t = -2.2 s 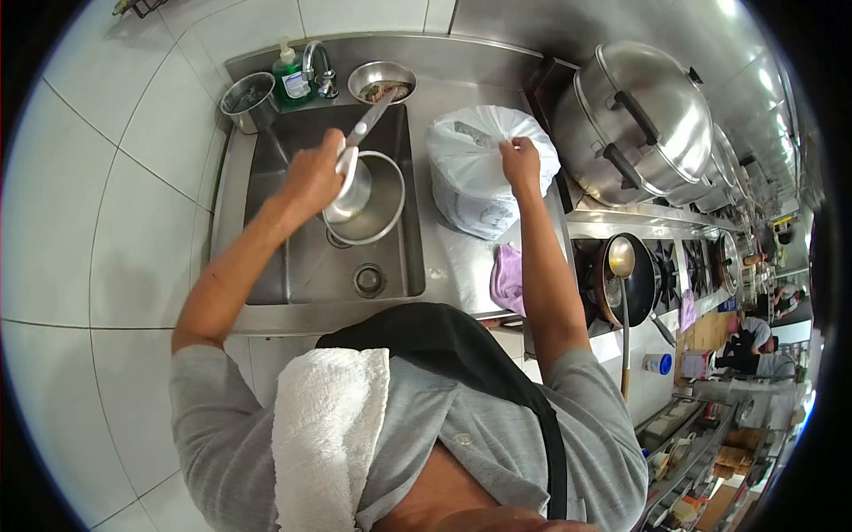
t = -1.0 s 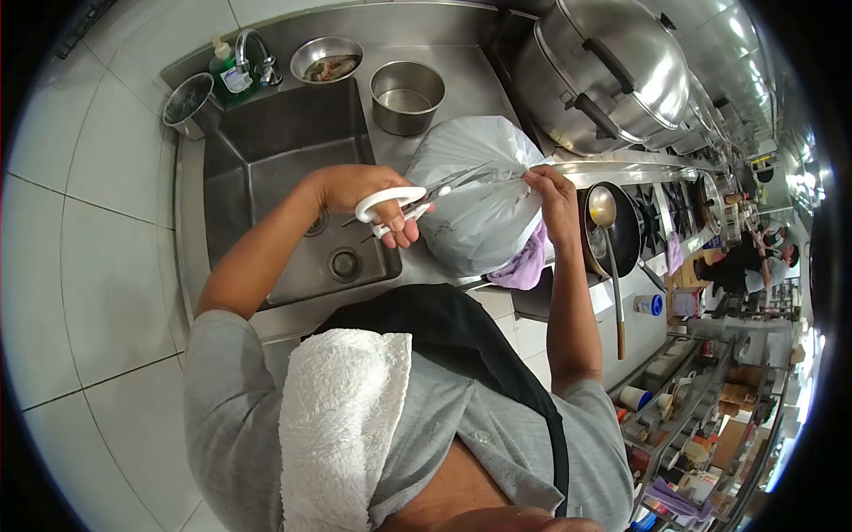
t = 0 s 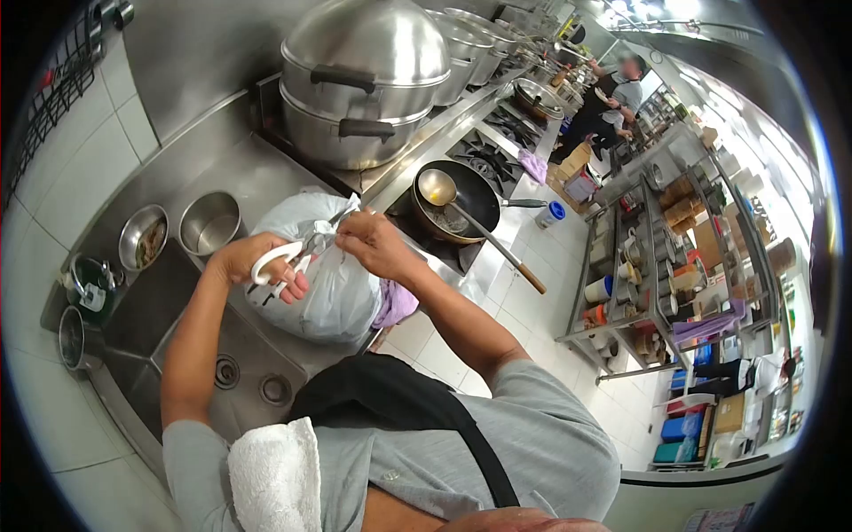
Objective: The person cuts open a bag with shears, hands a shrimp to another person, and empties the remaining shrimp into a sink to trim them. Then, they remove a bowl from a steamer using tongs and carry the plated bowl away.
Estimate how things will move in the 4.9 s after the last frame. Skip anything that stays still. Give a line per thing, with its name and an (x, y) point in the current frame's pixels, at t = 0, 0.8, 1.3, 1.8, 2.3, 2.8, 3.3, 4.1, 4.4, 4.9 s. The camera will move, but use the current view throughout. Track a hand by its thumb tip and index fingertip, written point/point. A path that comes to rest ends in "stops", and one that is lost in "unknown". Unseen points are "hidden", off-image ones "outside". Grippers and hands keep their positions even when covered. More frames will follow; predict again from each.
white-handled kitchen shears: (293, 258) (236, 200) (312, 269) (292, 287) (259, 286) (257, 254) (280, 238) (277, 227) (278, 249) (241, 288)
large raw shrimp: hidden hidden hidden (353, 268) (349, 257) (317, 236) (295, 238) (305, 224) (341, 231) (560, 158)
left hand: (291, 279)/(310, 265) (247, 234)/(231, 207) (326, 304)/(301, 268) (313, 317)/(289, 285) (285, 316)/(264, 286) (284, 282)/(261, 250) (303, 264)/(277, 240) (304, 230)/(291, 219) (300, 251)/(291, 241) (263, 289)/(256, 276)
right hand: (342, 240)/(344, 237) (379, 318)/(377, 311) (348, 267)/(341, 257) (360, 271)/(347, 265) (355, 249)/(347, 246) (333, 194)/(326, 194) (303, 215)/(292, 214) (333, 260)/(331, 230) (369, 225)/(363, 227) (572, 174)/(568, 172)

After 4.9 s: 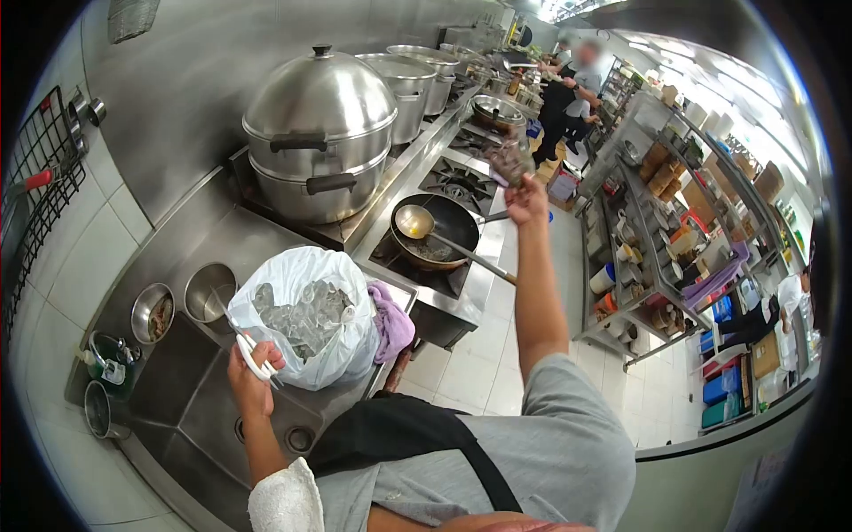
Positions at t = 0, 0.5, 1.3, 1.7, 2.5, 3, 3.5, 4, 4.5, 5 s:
white-handled kitchen shears: (242, 340) (249, 346) (254, 350) (256, 351) (265, 327) (491, 295) (582, 297) (580, 296) (578, 296) (571, 301)
large raw shrimp: (511, 164) (563, 153) (579, 155) (582, 160) (620, 181) (705, 286) (724, 359) (718, 360) (719, 328) (713, 306)
left hand: (262, 338)/(254, 329) (263, 347)/(255, 337) (269, 351)/(262, 341) (271, 351)/(263, 340) (282, 335)/(273, 321) (505, 305)/(489, 290) (591, 307)/(580, 296) (588, 308)/(579, 297) (586, 310)/(576, 297) (581, 314)/(571, 302)
right hand: (526, 175)/(523, 174) (574, 163)/(572, 163) (579, 168)/(585, 169) (582, 171)/(589, 171) (619, 198)/(624, 198) (701, 297)/(702, 298) (721, 364)/(720, 366) (715, 366)/(714, 368) (727, 330)/(727, 330) (724, 308)/(722, 308)

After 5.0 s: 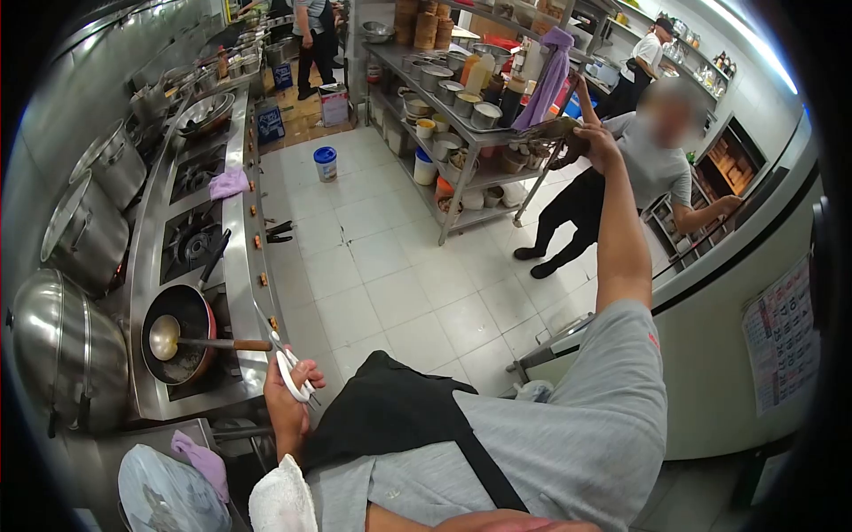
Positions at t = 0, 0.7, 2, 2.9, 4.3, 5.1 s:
white-handled kitchen shears: (282, 355) (233, 481) outside (171, 485) hidden outside
white plastic bag: (170, 493) (170, 493) (170, 493) (171, 490) outside outside
large raw shrimp: (555, 134) (186, 284) (162, 498) (162, 498) hidden hidden
pile of raw shrimp and ice: (164, 515) (164, 515) (164, 515) (161, 506) hidden outside
left hand: (303, 365)/(291, 347) (249, 486)/(235, 475) outside (105, 503)/(107, 504) unknown
right hand: (575, 130)/(572, 129) (201, 253)/(193, 264) outside (167, 494)/(172, 490) unknown

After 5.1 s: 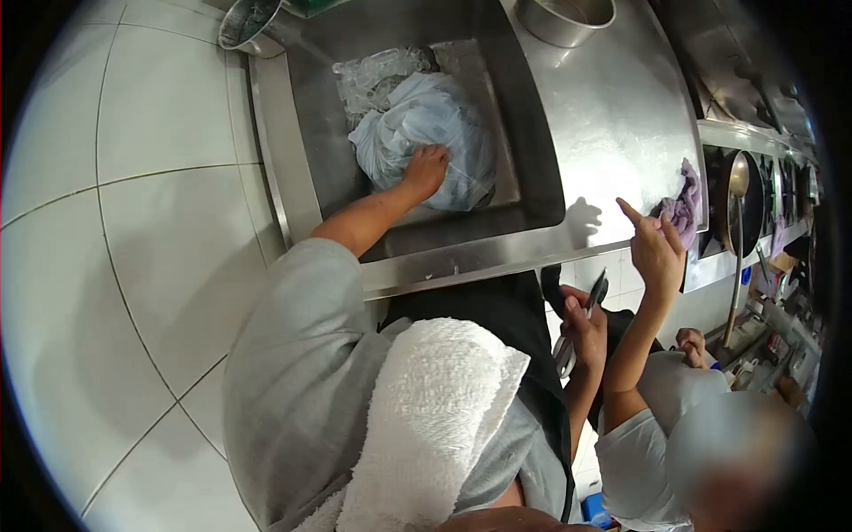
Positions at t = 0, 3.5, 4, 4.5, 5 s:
white-handled kitchen shears: (580, 319) hidden hidden (657, 235) (528, 363)
white plastic bag: (423, 141) hidden hidden (360, 33) (407, 69)

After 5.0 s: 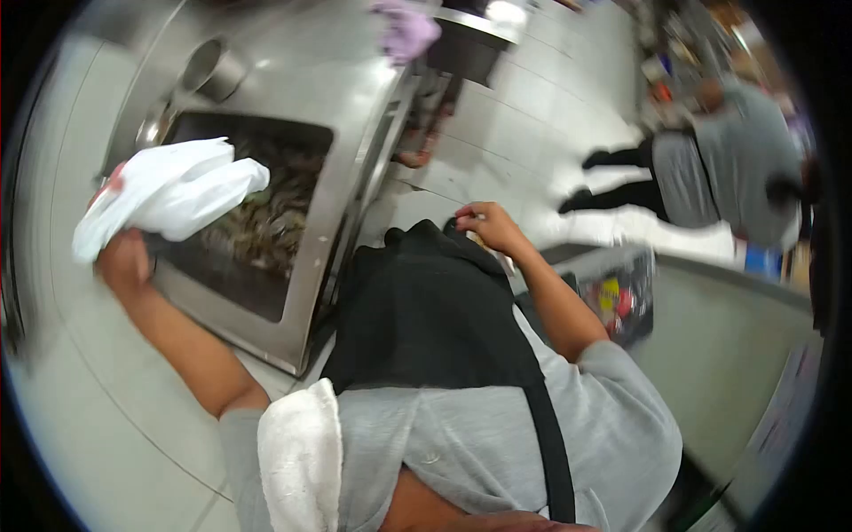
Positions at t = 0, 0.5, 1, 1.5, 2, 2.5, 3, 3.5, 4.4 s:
white-handled kitchen shears: (469, 223) (486, 297) (529, 299) (561, 184) (569, 197) (451, 131) (174, 275) (223, 317) (204, 267)
white plastic bag: (173, 190) (610, 137) (587, 301) (587, 301) (587, 301) hidden hidden hidden hidden
left hand: (118, 192)/(119, 172) (752, 222)/(757, 206) (657, 309)/(671, 290) (539, 194)/(537, 184) (557, 214)/(558, 191) (464, 150)/(452, 127) (182, 279)/(180, 260) (230, 312)/(229, 313) (217, 276)/(213, 261)
right hand: (462, 222)/(459, 215) (475, 298)/(476, 294) (519, 296)/(514, 292) (582, 167)/(553, 156) (576, 254)/(558, 263) (600, 266)/(587, 269) (305, 117)/(293, 110) (251, 213)/(249, 203) (229, 174)/(231, 186)

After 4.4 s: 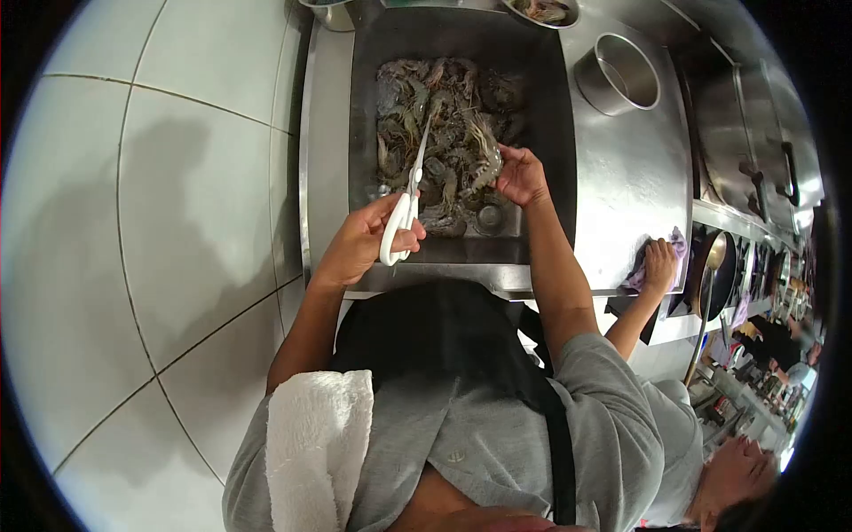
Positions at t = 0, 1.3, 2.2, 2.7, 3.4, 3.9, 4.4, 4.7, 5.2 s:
white-handled kitchen shears: (411, 193) (444, 209) (462, 197) (448, 175) (461, 181) (461, 183) (460, 179) (448, 176) (473, 161)
raw grey shrimp: (486, 153) (492, 178) (503, 170) (505, 174) (464, 219) (472, 225) (479, 222) (477, 206) (510, 184)
left hand: (416, 236)/(420, 198) (451, 220)/(454, 215) (468, 205)/(476, 212) (456, 179)/(463, 182) (465, 215)/(462, 186) (466, 220)/(461, 186) (467, 217)/(459, 178) (456, 213)/(455, 180) (476, 204)/(462, 157)
right hand: (509, 143)/(493, 145) (498, 170)/(505, 164) (510, 159)/(507, 157) (514, 161)/(507, 157) (477, 211)/(478, 214) (495, 231)/(496, 222) (501, 226)/(499, 220) (530, 205)/(521, 202) (546, 131)/(528, 144)

